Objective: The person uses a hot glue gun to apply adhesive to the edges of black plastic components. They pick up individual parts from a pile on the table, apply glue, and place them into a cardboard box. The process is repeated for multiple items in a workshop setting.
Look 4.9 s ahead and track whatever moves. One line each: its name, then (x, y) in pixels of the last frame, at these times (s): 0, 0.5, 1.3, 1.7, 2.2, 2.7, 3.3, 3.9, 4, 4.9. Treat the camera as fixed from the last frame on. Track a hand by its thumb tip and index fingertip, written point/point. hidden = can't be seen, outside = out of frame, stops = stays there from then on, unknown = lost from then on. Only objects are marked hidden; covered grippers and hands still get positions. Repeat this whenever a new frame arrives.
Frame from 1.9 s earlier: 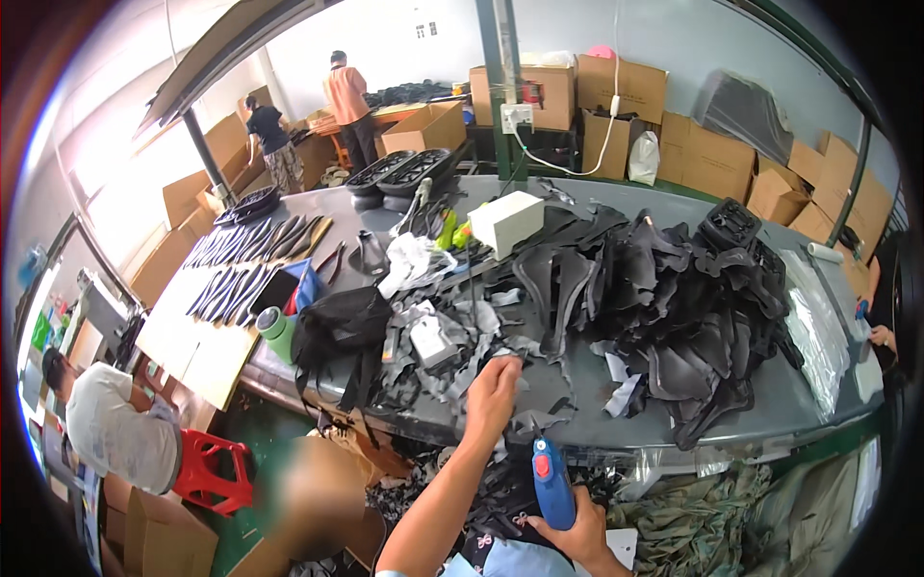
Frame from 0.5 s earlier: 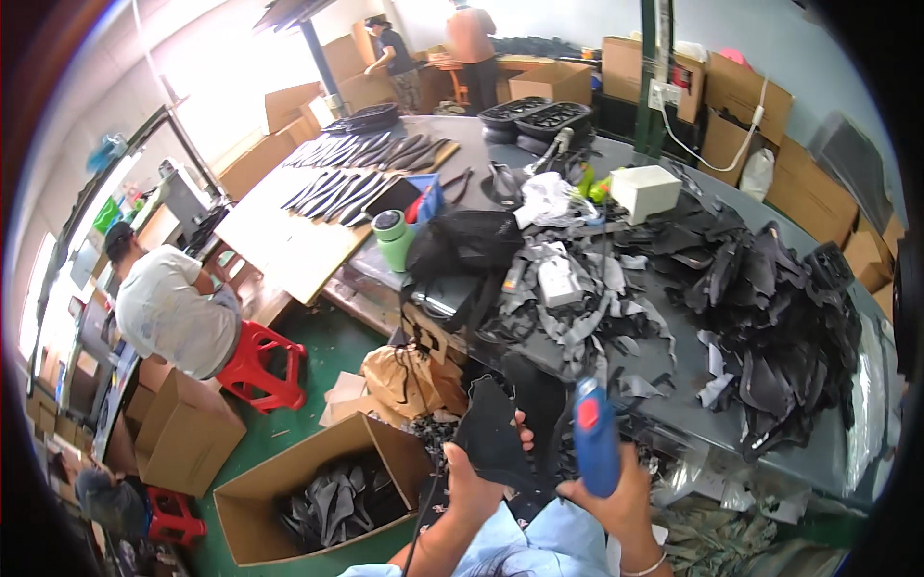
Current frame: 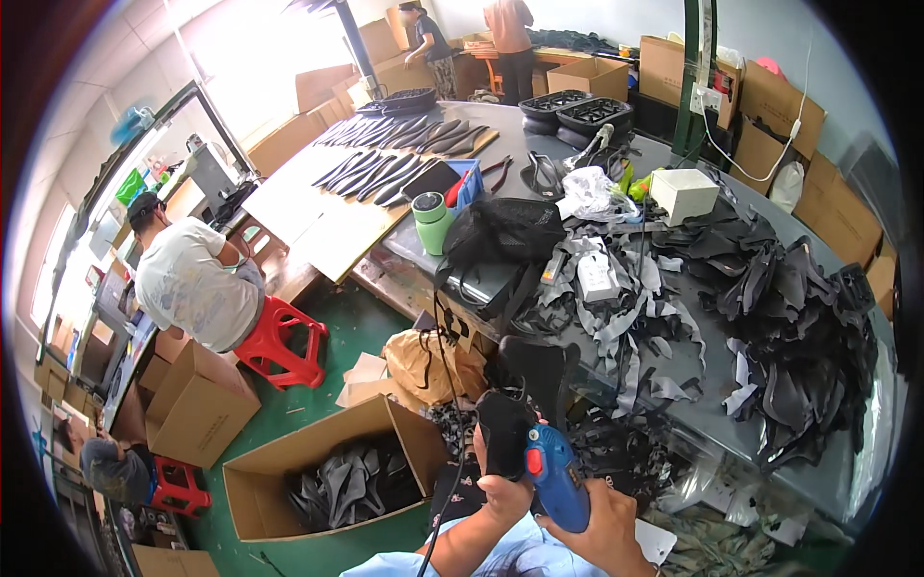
blue electric hand tool with red button: (557, 477) (568, 468) (694, 393) (662, 394) (571, 460) (565, 466) (568, 473) (562, 473) (560, 474) (549, 482)
black V-shaped piece: (520, 404) (520, 448) (551, 447) (520, 451) (440, 442) (446, 461) (420, 435) (421, 443) (420, 446) (442, 403)
left hand: (464, 487)/(505, 409) (494, 472)/(525, 424) (585, 487)/(598, 482) (561, 437)/(591, 419) (438, 433)/(465, 384) (464, 449)/(483, 398) (469, 427)/(486, 400) (487, 426)/(483, 400) (492, 429)/(487, 403) (514, 445)/(529, 421)
right hand: (537, 524)/(581, 490) (551, 515)/(595, 474) (637, 438)/(675, 405) (612, 452)/(652, 416) (547, 512)/(593, 468) (546, 513)/(586, 475) (569, 512)/(597, 481) (555, 518)/(590, 482) (550, 521)/(587, 482) (559, 518)/(580, 490)

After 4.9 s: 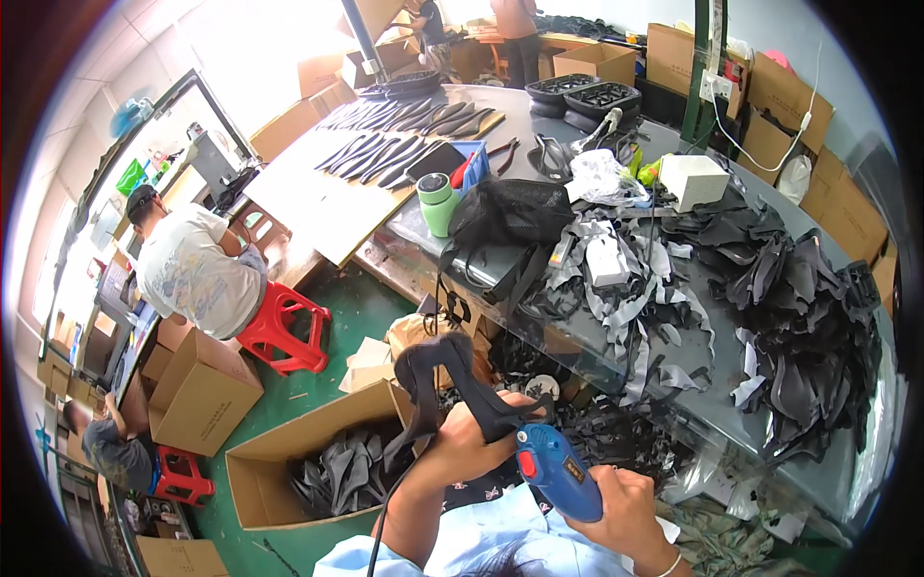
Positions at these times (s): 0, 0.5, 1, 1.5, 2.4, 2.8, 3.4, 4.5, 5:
blue electric hand tool with red button: (557, 472) (559, 477) (563, 462) (587, 459) (599, 465) (582, 475) (557, 479) (559, 467) (561, 465)
black V-shaped piece: (450, 389) (471, 447) (505, 398) (469, 438) (451, 418) (442, 402) (437, 408) (475, 438) (478, 429)
left hand: (523, 433)/(538, 408) (549, 445)/(553, 418) (521, 422)/(560, 385) (506, 403)/(502, 372) (530, 423)/(540, 403) (533, 443)/(548, 424) (543, 445)/(556, 414) (496, 433)/(479, 396) (516, 428)/(519, 396)
right hand: (567, 509)/(589, 480) (553, 524)/(582, 485) (559, 508)/(584, 467) (571, 508)/(612, 470) (601, 503)/(628, 475) (605, 505)/(617, 481) (565, 513)/(592, 485) (551, 510)/(585, 476) (571, 504)/(595, 474)

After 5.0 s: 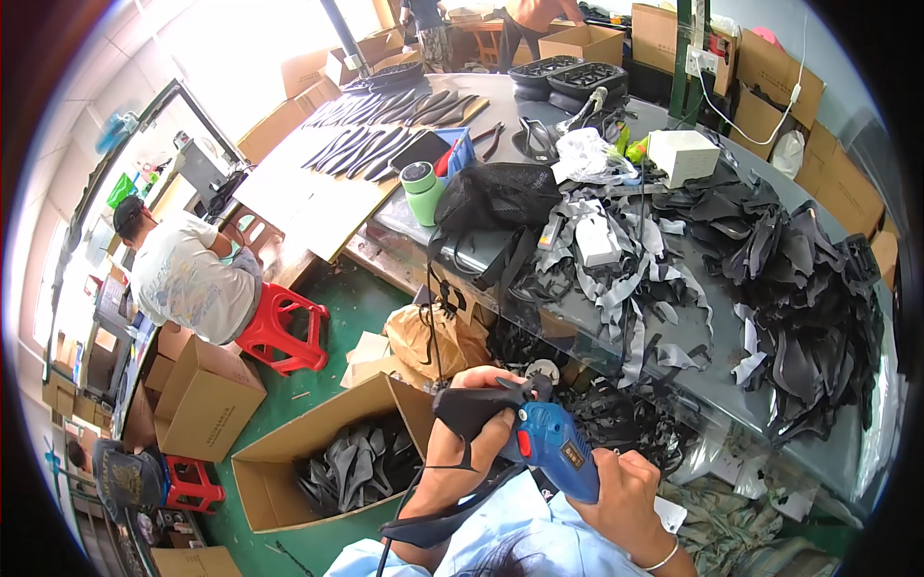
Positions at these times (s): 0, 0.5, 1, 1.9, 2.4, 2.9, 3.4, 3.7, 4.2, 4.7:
blue electric hand tool with red button: (557, 452) (552, 459) (580, 393) (573, 454) (558, 457) (560, 465) (647, 361) (626, 388) (586, 440) (587, 437)
black V-shaped piece: (468, 418) (481, 414) (510, 499) (478, 440) (494, 432) (514, 444) (530, 440) (531, 375) (473, 359) (494, 361)
left hand: (507, 415)/(509, 383) (502, 417)/(520, 385) (564, 474)/(572, 448) (509, 411)/(511, 372) (524, 436)/(540, 391) (524, 455)/(544, 426) (557, 461)/(584, 449) (529, 398)/(543, 382) (486, 391)/(494, 376) (522, 408)/(516, 395)
right hand: (570, 491)/(593, 460) (561, 494)/(586, 468) (571, 448)/(605, 402) (584, 491)/(603, 463) (567, 497)/(589, 467) (564, 503)/(589, 471) (614, 422)/(641, 390) (595, 439)/(632, 410) (593, 475)/(614, 452) (580, 472)/(610, 447)

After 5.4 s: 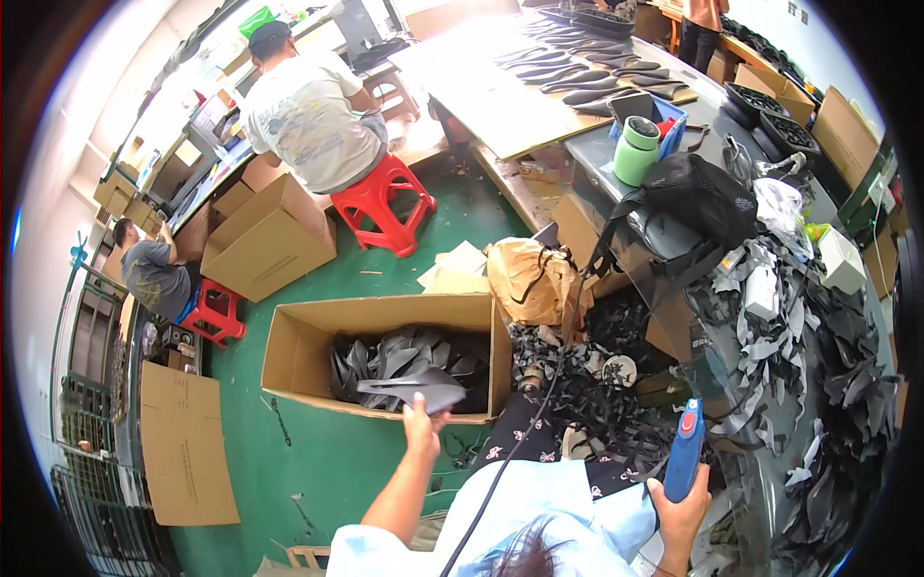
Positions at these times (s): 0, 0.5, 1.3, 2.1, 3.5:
blue electric hand tool with red button: (683, 452) (640, 440) (819, 394) (795, 383) (765, 386)
bunch of black V-shaped pieces: hidden hidden (880, 415) (841, 369) (828, 338)
left hand: (422, 395)/(428, 396) (607, 466)/(618, 456) (843, 363)/(833, 372) (809, 378)/(798, 359) (774, 372)/(774, 382)
right hand: (655, 484)/(685, 471) (619, 478)/(662, 455) (870, 413)/(877, 424) (831, 426)/(841, 417) unknown

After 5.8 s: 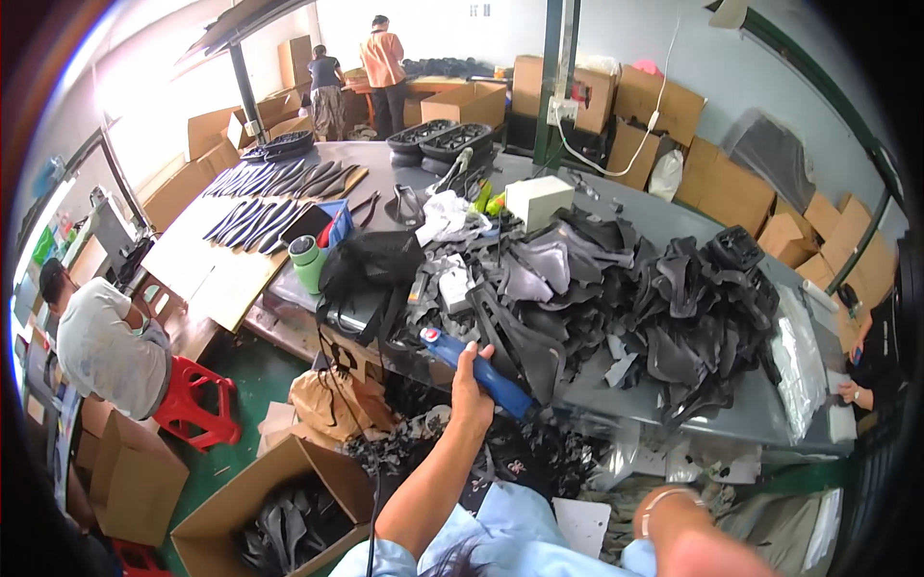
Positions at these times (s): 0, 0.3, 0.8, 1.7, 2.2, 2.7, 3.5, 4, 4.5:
blue electric hand tool with red button: (475, 372) (470, 370) (513, 334) (515, 351) (496, 358) (481, 370) (486, 363) (474, 361) (474, 364)
black V-shaped piece: (523, 346) (523, 346) (500, 345) (437, 422) (441, 426) (427, 445) (424, 447) (449, 410) (461, 427)
left hand: (470, 345)/(482, 345) (473, 352)/(479, 352) (507, 353)/(495, 348) (444, 444)/(466, 429) (418, 463)/(402, 440) (400, 437)/(408, 430) (358, 436)/(399, 423) (451, 444)/(443, 433) (462, 433)/(462, 429)

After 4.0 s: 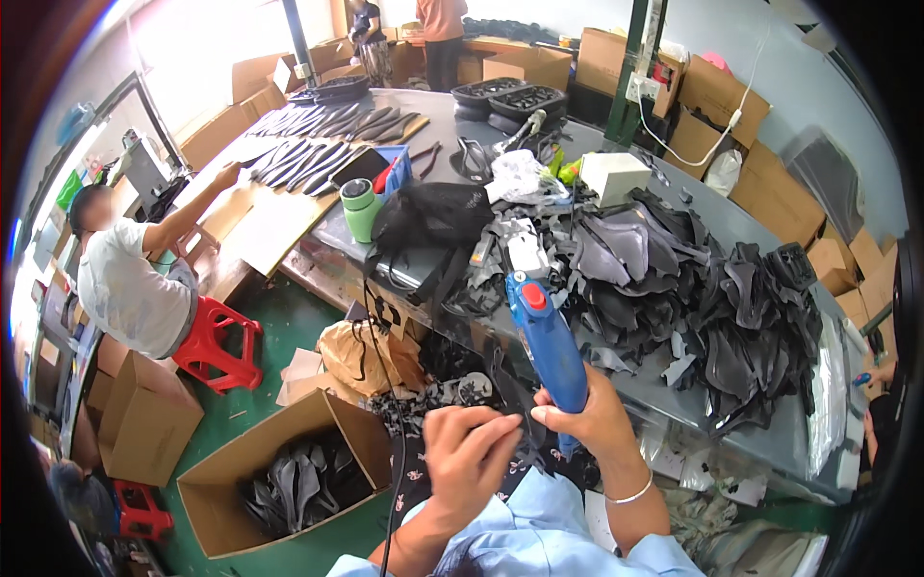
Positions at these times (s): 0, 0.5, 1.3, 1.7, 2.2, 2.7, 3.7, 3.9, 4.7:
blue electric hand tool with red button: (549, 343) (549, 347) (553, 349) (552, 352) (552, 352) (553, 353) (566, 362) (559, 360) (544, 370)
black V-shaped piece: (515, 397) (525, 416) (507, 398) (504, 438) (502, 418) (504, 419) (529, 442) (521, 441) (504, 397)
left hand: (512, 434)/(507, 423) (522, 421)/(521, 415) (513, 469)/(510, 472) outside outside outside (528, 434)/(530, 434) (523, 436)/(522, 435) (518, 435)/(520, 431)
right hand: (537, 416)/(545, 375) (541, 421)/(543, 376) (538, 417)/(548, 377) (539, 422)/(550, 393) (541, 421)/(547, 383) (540, 423)/(550, 392) (544, 437)/(553, 401) (540, 435)/(547, 398) (535, 440)/(539, 401)

